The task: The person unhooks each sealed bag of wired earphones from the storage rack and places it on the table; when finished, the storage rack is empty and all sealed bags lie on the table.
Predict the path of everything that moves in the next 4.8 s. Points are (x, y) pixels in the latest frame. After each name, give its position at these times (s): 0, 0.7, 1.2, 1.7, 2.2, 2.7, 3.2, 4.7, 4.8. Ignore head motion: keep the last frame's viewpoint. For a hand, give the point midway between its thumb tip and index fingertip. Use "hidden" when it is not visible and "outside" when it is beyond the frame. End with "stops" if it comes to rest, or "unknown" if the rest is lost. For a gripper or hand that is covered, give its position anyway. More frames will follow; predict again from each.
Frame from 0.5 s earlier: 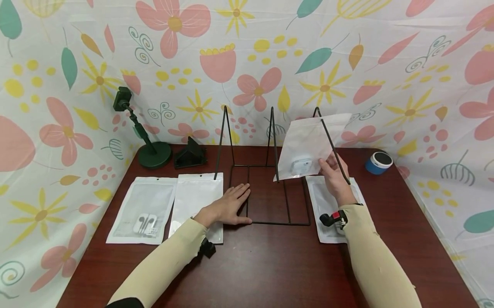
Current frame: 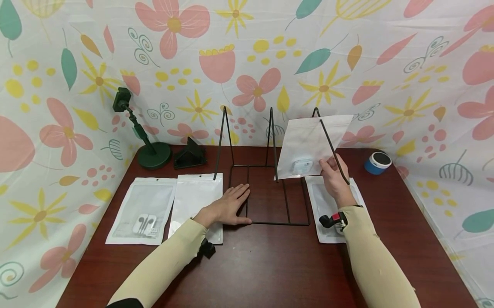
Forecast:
white sealed bag of wired earphones: (310, 147) (313, 149) (314, 152) (316, 157) (317, 159) (320, 162) (322, 167) (326, 173) (327, 174)
right hand: (332, 162) (336, 166) (339, 169) (340, 173) (340, 175) (342, 178) (344, 182) (347, 189) (347, 190)

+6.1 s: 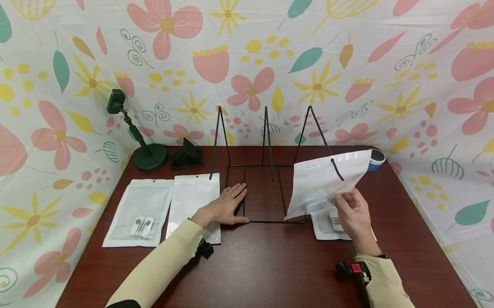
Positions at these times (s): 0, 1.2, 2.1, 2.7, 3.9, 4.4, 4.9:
white sealed bag of wired earphones: (325, 182) (330, 193) (334, 196) (336, 197) (365, 199) (390, 197) (415, 194)
right hand: (345, 192) (350, 202) (353, 206) (357, 206) (384, 208) (408, 206) (435, 206)

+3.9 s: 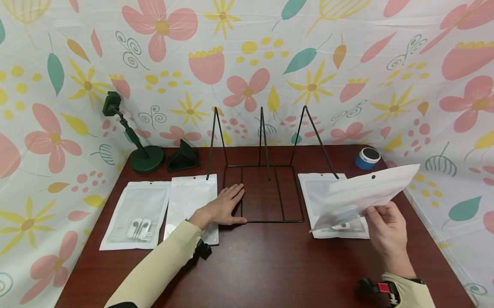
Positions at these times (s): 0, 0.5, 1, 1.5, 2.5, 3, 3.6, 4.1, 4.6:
white sealed bag of wired earphones: (360, 197) (385, 195) (409, 191) (419, 194) (428, 199) (421, 200) (413, 202) (403, 204) (400, 207)
right hand: (378, 205) (402, 203) (429, 202) (443, 204) (455, 208) (451, 209) (446, 211) (436, 210) (437, 211)

